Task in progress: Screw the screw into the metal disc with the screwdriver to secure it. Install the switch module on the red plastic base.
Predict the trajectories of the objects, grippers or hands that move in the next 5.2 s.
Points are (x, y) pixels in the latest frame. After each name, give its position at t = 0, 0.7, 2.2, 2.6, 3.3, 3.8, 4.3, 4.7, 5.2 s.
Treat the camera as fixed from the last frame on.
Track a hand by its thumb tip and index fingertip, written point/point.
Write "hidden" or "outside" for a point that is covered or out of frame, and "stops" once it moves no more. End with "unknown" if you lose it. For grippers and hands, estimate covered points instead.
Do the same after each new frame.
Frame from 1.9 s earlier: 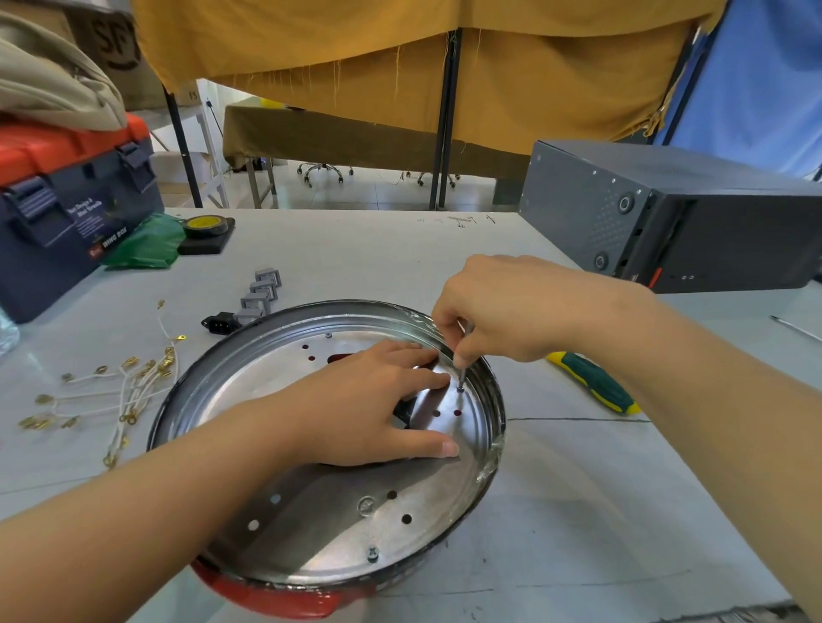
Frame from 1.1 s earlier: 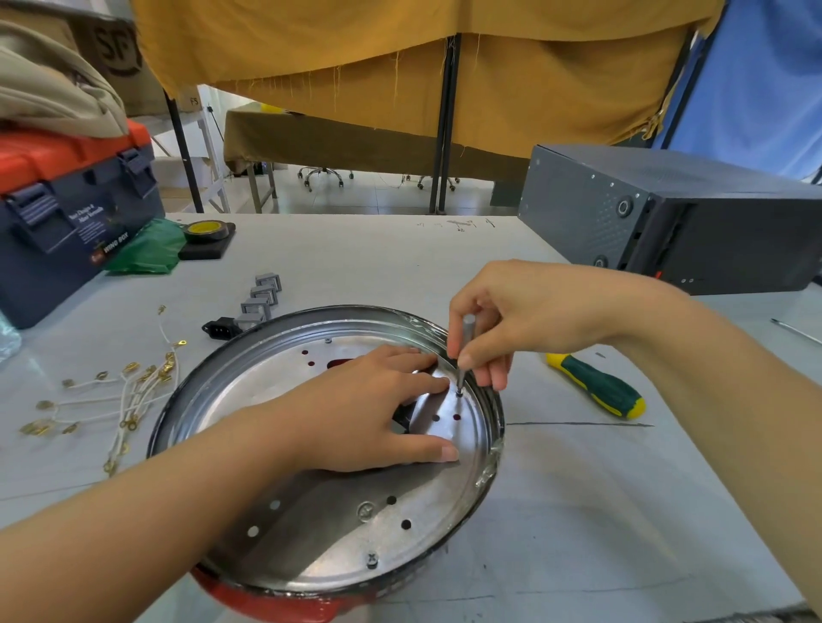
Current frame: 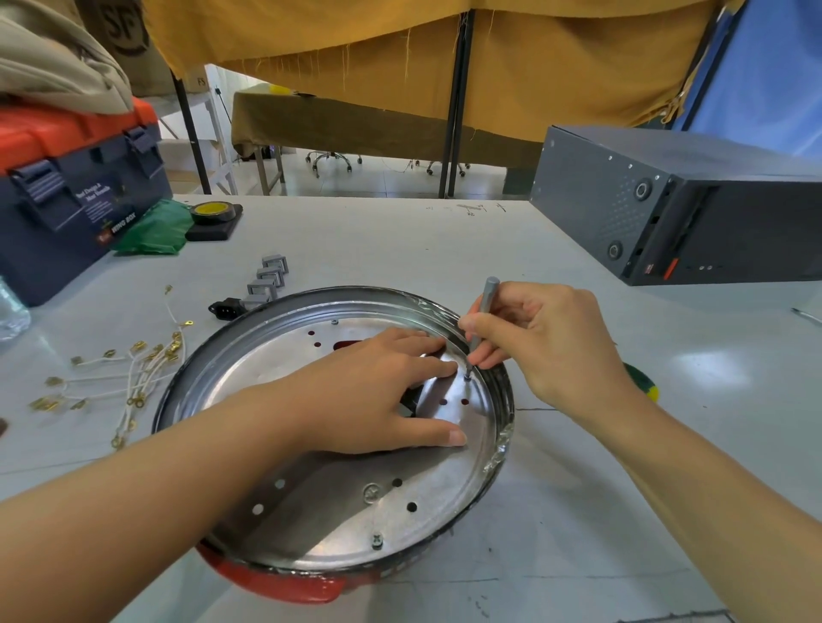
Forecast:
red plastic base with metal disc: (334, 442) (334, 442) (334, 442) (339, 442) (326, 326) (366, 356) (383, 408) (378, 443) (377, 446)
small gray metal screwdriver: (482, 321) (491, 325) (531, 326) (515, 355) (526, 290) (524, 283) (495, 278) (453, 280) (478, 316)
left hand: (468, 433)/(462, 369) (466, 434)/(467, 361) (377, 459)/(371, 402) (431, 581)/(430, 466) (180, 245)/(306, 243) (222, 326)/(288, 320) (260, 331)/(299, 341) (271, 331)/(291, 305) (290, 328)/(315, 303)
right hand: (464, 315)/(462, 324) (476, 334)/(470, 326) (549, 341)/(514, 328) (506, 376)/(489, 337) (508, 319)/(489, 284) (495, 319)/(492, 264) (480, 315)/(461, 263) (448, 306)/(432, 294) (488, 326)/(484, 325)

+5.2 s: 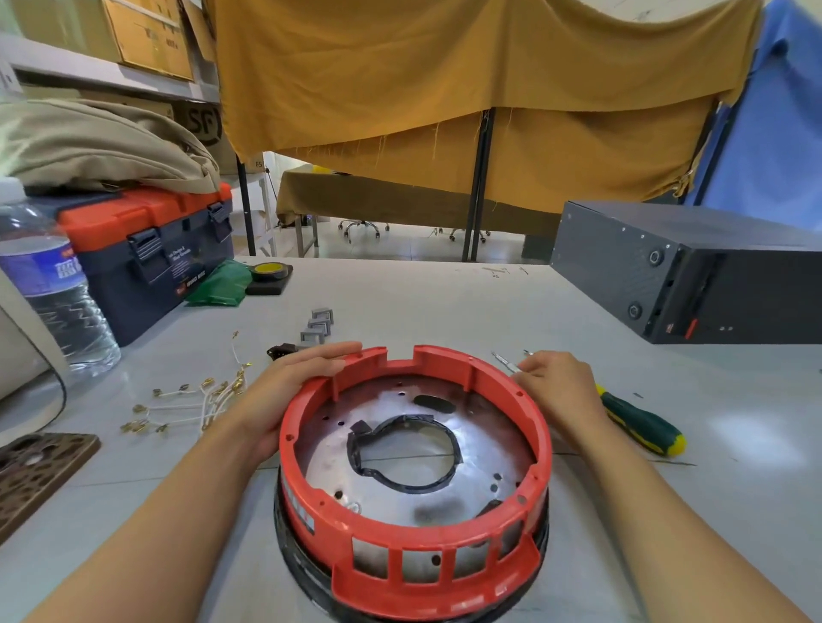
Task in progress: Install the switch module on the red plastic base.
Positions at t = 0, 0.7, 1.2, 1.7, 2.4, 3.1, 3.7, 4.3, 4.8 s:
red plastic base with metal disc: (415, 482) (408, 479) (418, 463) (428, 452) (427, 458) (420, 448) (402, 448) (414, 365) (413, 360)
small gray metal screwdriver: (507, 365) (521, 378) hidden hidden hidden hidden (530, 426) hidden hidden
gray square switch module: (307, 346) (307, 346) (307, 346) (307, 346) (312, 358) (318, 330) (317, 330) (391, 366) (395, 397)
left hand: (344, 367)/(365, 347) (343, 363)/(364, 344) (271, 360)/(295, 340) (279, 364)/(296, 351) (315, 365)/(321, 345) (315, 328)/(320, 309) (326, 339)/(324, 309) (402, 374)/(407, 342) (403, 405)/(403, 375)
right hand: (517, 374)/(512, 373) (525, 369)/(539, 386) (439, 358)/(425, 345) (446, 361)/(426, 355) (447, 361)/(427, 356) (449, 335)/(450, 341) (356, 517)/(338, 488) (404, 392)/(392, 368) (425, 383)/(407, 371)

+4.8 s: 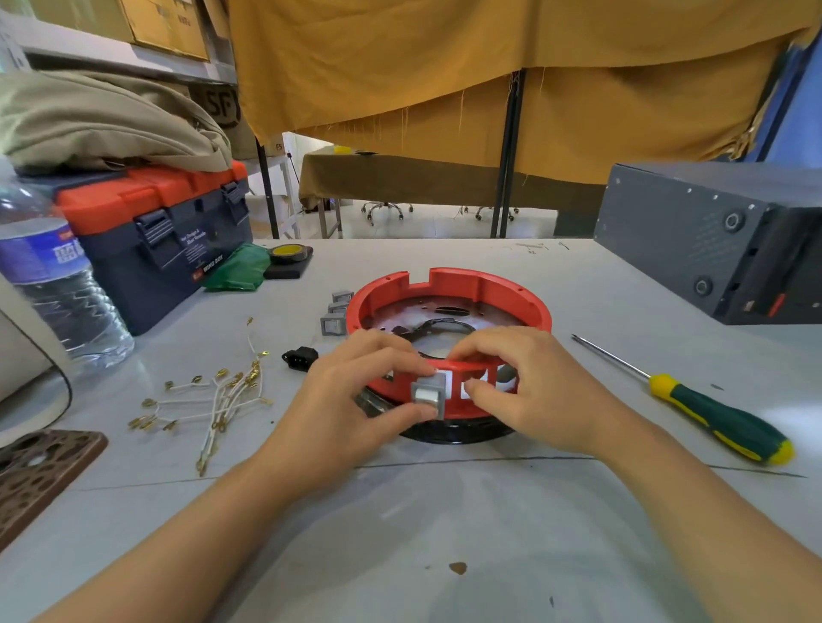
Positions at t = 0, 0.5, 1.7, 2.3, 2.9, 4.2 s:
left hand: (438, 404)/(436, 367) (446, 404)/(445, 369) (429, 367)/(436, 351) (426, 368)/(439, 355) (424, 368)/(439, 355) (435, 386)/(434, 359)
right hand: (463, 376)/(441, 361) (449, 380)/(433, 359) (447, 374)/(449, 366) (449, 373)/(451, 376) (448, 374)/(448, 365) (441, 394)/(448, 371)

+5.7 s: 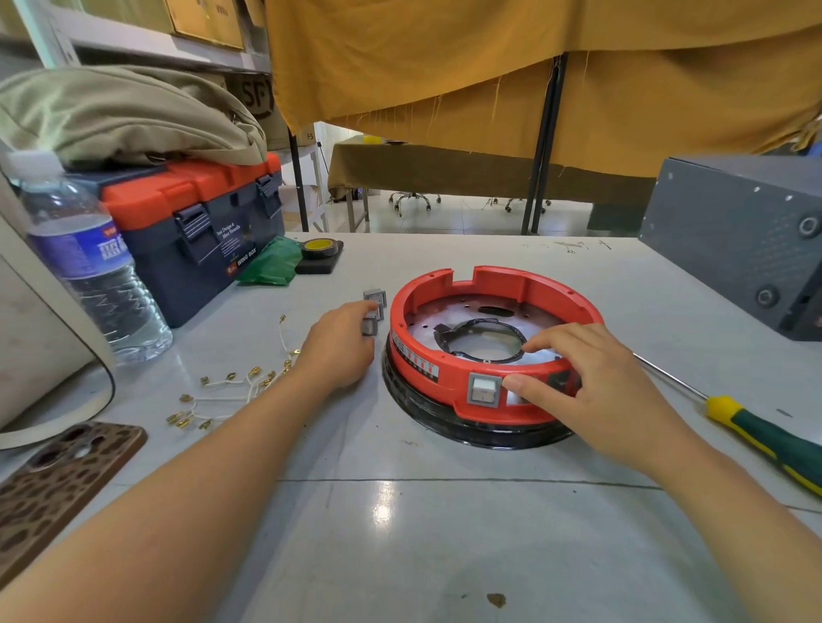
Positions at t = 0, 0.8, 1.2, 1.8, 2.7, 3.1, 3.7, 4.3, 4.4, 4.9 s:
gray square switch module: (369, 326) (381, 296) (440, 348) (458, 376) (504, 407) (500, 402) stops
left hand: (363, 334)/(375, 300) (390, 301)/(379, 280) (443, 374)/(455, 326) (473, 396)/(461, 349) (499, 426)/(491, 380) (495, 414)/(483, 375) (492, 416)/(482, 361) (474, 375)/(491, 351) (475, 376)/(489, 352) (478, 376)/(494, 358)
right hand: (515, 378)/(516, 347) (509, 373)/(515, 362) (510, 373)/(511, 360) (513, 369)/(503, 359) (495, 394)/(488, 360) (492, 406)/(491, 363) (492, 396)/(487, 360) (499, 381)/(492, 362) stops

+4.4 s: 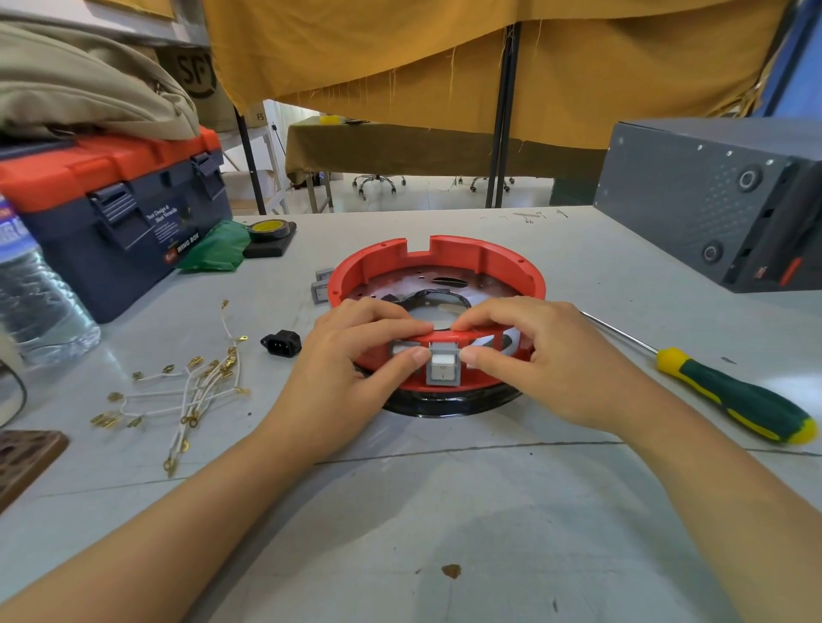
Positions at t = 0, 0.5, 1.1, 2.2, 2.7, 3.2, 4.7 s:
gray square switch module: (443, 365) (444, 365) (444, 363) (444, 360) (444, 360) (442, 362) (433, 345)
left hand: (424, 344)/(438, 319) (426, 344)/(442, 324) (428, 341)/(438, 324) (428, 368)/(432, 328) (423, 348)/(435, 331) (428, 335)/(436, 332) (324, 304)/(325, 296)
right hand: (452, 344)/(441, 329) (453, 345)/(446, 334) (454, 341)/(446, 335) (446, 366)/(449, 334) (451, 351)/(449, 331) (452, 340)/(451, 337) (485, 324)/(488, 313)

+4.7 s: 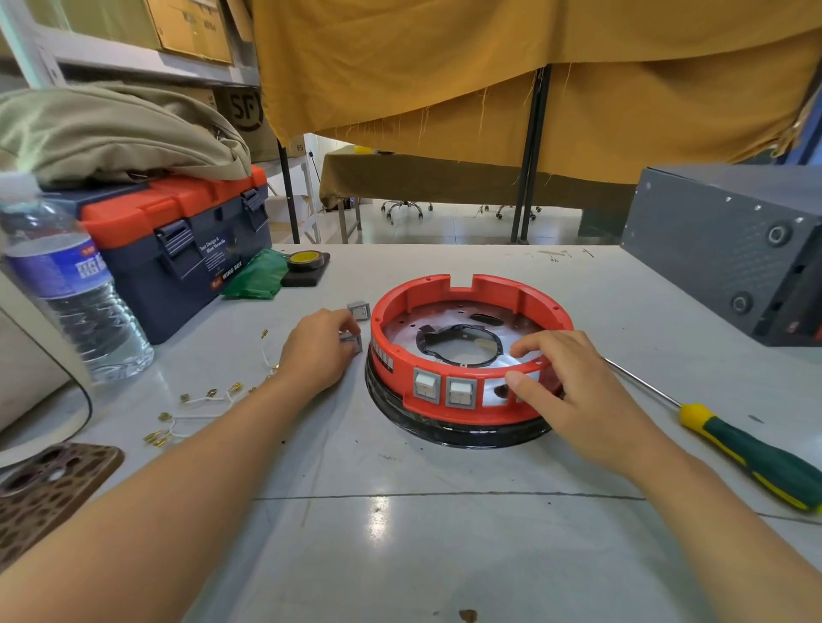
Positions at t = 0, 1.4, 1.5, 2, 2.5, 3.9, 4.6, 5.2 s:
gray square switch module: (349, 338) (486, 410) (484, 411) (486, 400) (484, 397) stops
left hand: (353, 338)/(355, 330) (479, 422)/(489, 381) (478, 423)/(487, 380) (479, 419)/(480, 376) (484, 412)/(472, 358) (468, 375)/(476, 355) (468, 372)/(476, 356) (466, 405)/(471, 360)
right hand: (507, 372)/(510, 360) (506, 366)/(493, 365) (507, 367)/(493, 366) (505, 371)/(491, 363) (494, 378)/(485, 362) (493, 374)/(483, 361) (492, 372)/(485, 364) (486, 397)/(484, 359)

